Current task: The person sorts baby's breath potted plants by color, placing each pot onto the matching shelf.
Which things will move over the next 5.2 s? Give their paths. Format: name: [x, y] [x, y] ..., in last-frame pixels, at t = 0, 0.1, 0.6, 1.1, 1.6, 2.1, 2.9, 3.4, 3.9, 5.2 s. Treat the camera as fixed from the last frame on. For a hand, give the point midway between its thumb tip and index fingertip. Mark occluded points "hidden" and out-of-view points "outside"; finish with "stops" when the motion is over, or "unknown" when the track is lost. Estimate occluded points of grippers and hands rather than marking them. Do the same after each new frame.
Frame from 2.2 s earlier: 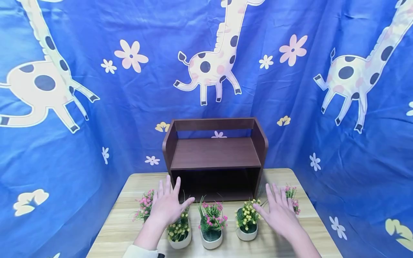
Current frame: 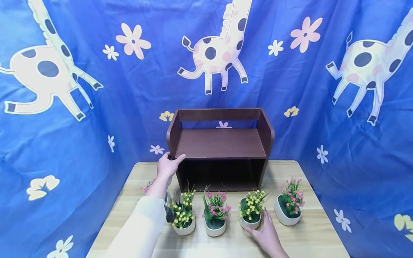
white pot with yellow flowers: [251, 214] [251, 214] [251, 213] [251, 213] [251, 212] [250, 203] [250, 192] [252, 179] [254, 170] [251, 152]
right hand: [246, 219] [245, 219] [242, 218] [241, 218] [241, 216] [242, 208] [241, 197] [242, 187] [244, 176] [243, 156]

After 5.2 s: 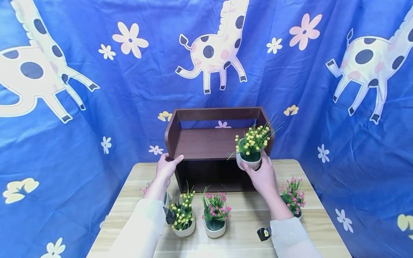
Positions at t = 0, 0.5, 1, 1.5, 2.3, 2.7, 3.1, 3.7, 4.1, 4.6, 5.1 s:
white pot with yellow flowers: [250, 152] [249, 147] [248, 141] [247, 137] [247, 134] stops
right hand: [242, 155] [241, 150] [240, 145] [239, 142] [239, 140] [239, 141] [240, 141] [242, 141] [244, 145] [247, 157] [242, 182]

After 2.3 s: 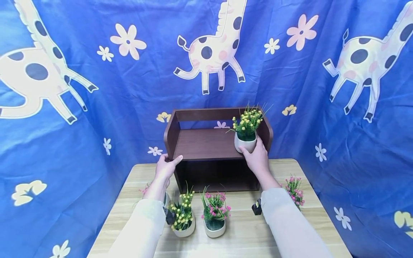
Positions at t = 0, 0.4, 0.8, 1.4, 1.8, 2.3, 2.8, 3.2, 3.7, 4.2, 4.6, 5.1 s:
right hand: [238, 140] [238, 141] [238, 141] [241, 141] [243, 145] [246, 157] [241, 182] [236, 198] [225, 216] [217, 222] [213, 222] [207, 222]

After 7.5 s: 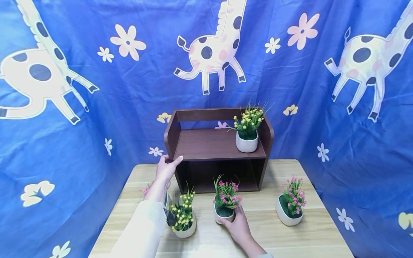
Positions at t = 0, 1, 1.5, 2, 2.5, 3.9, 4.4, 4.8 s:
white pot with pink flowers: [225, 205] [226, 192] [226, 189] [227, 186] [226, 185] [226, 180] stops
right hand: [215, 211] [218, 198] [218, 194] [217, 192] [216, 194] [217, 187] stops

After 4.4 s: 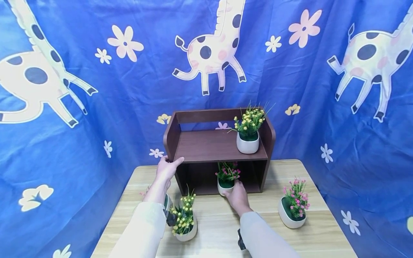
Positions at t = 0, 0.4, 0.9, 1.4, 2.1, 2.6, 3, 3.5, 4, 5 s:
right hand: [218, 188] [218, 186] [219, 186] [220, 187] [224, 201] [228, 211] [233, 216] [242, 224] [262, 236] [288, 223]

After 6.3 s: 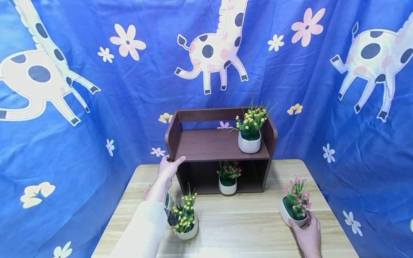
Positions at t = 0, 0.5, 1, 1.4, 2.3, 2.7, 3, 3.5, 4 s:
white pot with pink flowers: [296, 207] [295, 207] [295, 207] [294, 207] [277, 206] [269, 204] [263, 202] [257, 197] [254, 191]
right hand: [290, 217] [289, 215] [288, 216] [286, 214] [269, 213] [261, 211] [256, 210] [250, 206] [247, 198]

